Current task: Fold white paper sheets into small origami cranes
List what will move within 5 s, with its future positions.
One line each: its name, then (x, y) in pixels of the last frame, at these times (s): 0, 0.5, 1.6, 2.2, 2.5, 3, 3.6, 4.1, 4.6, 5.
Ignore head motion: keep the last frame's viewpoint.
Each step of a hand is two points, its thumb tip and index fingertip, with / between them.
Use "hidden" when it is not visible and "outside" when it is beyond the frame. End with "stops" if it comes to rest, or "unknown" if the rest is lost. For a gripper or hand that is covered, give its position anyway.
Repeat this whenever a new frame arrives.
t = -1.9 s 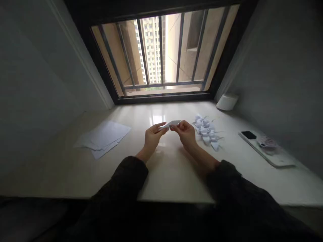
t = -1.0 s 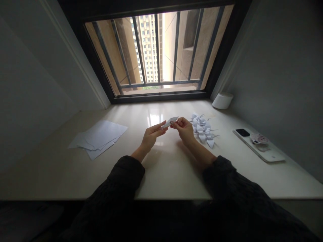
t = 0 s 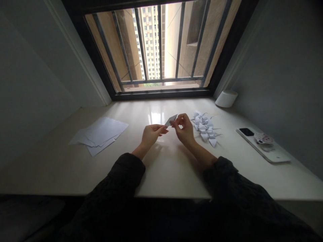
white origami paper crane: (171, 121) (172, 123) (176, 124) (171, 120) (168, 122) (163, 123) (162, 122) (161, 124) (162, 122) (164, 120)
left hand: (168, 126)/(167, 127) (168, 128)/(168, 129) (173, 131)/(173, 133) (172, 128)/(171, 129) (166, 124)/(165, 123) (165, 124)/(165, 123) (165, 123)/(165, 123) (163, 124)/(164, 124) (163, 122)/(164, 122) (166, 125)/(165, 122)
right hand: (170, 122)/(177, 121) (169, 123)/(168, 125) (173, 119)/(173, 123) (169, 122)/(169, 127) (167, 124)/(167, 128) (168, 123)/(167, 121) (168, 123)/(167, 123) (168, 125)/(166, 125) (167, 124)/(166, 124) (170, 122)/(168, 124)

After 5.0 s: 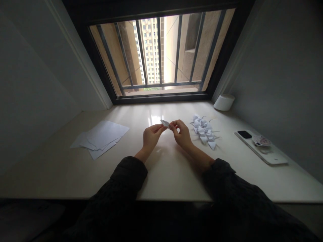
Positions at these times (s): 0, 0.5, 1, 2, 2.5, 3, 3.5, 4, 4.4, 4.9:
left hand: (167, 128)/(166, 125) (167, 129)/(165, 122) (166, 128)/(165, 126) (165, 126)/(165, 127) (164, 125)/(164, 129) (165, 126)/(165, 128) (161, 124)/(162, 128) (159, 123)/(160, 127) (160, 124)/(161, 128) (163, 126)/(164, 130)
right hand: (170, 125)/(169, 127) (167, 128)/(169, 126) (169, 127)/(169, 127) (166, 127)/(166, 130) (166, 127)/(166, 129) (164, 132)/(165, 134) (164, 131)/(165, 134) (164, 133)/(163, 131) (164, 134)/(163, 125) (163, 134)/(164, 130)

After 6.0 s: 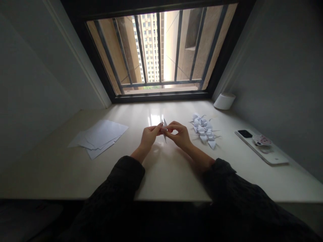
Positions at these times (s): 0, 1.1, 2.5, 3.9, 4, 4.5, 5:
left hand: (163, 124)/(165, 128) (162, 123)/(165, 127) (163, 125)/(165, 125) (161, 123)/(161, 121) (162, 123)/(162, 121) (161, 122)/(162, 121) (162, 122)/(165, 125)

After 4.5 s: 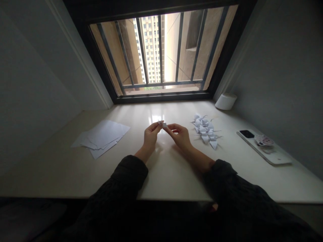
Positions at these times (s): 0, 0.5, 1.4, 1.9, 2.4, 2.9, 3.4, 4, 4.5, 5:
left hand: (163, 123)/(164, 122) (164, 123)/(167, 126) (165, 126)/(166, 128) (166, 126)/(168, 128) (166, 126)/(169, 129) (165, 126)/(166, 126) stops
right hand: (165, 128)/(165, 129) (168, 129)/(165, 124) (167, 132)/(164, 132) (167, 132)/(167, 134) (166, 133)/(165, 133) (165, 135)/(164, 131) (166, 130)/(166, 131) stops

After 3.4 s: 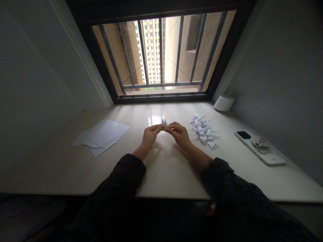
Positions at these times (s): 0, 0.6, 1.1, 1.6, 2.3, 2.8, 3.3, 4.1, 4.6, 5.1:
left hand: (164, 126)/(165, 125) (164, 126)/(165, 125) (165, 126)/(165, 126) (164, 125)/(164, 124) (162, 124)/(160, 120) (162, 125)/(161, 120) (164, 126)/(163, 121) (164, 126)/(163, 120) (164, 126)/(164, 121) (165, 127)/(165, 123)

